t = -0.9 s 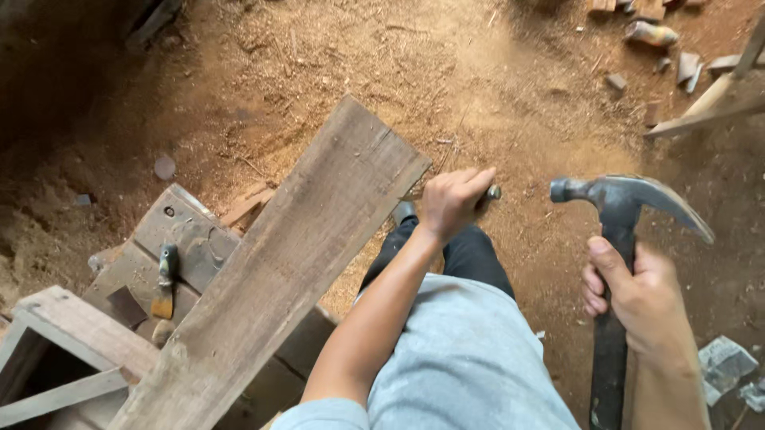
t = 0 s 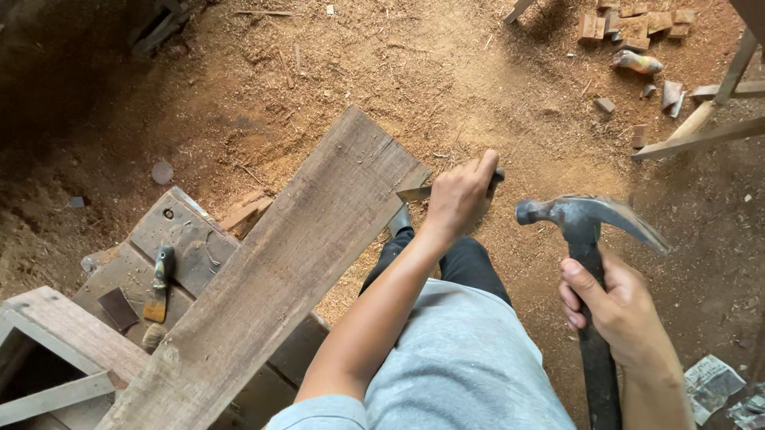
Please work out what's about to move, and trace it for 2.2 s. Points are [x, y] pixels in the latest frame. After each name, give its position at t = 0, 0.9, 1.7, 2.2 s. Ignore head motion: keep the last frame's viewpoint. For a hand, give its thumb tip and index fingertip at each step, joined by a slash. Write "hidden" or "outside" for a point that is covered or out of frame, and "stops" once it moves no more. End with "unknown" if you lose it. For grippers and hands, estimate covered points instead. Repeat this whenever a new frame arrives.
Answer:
claw hammer with black handle: [587, 269] [594, 253] [608, 263] [567, 268]
wood chisel with dark handle: [452, 186] [443, 190] [444, 191] [440, 204]
left hand: [497, 177]/[491, 163] [489, 172]/[481, 162] [489, 177]/[469, 185] [485, 184]/[469, 190]
right hand: [567, 268]/[567, 277] [579, 242]/[573, 257] [579, 253]/[574, 269] [537, 257]/[536, 276]

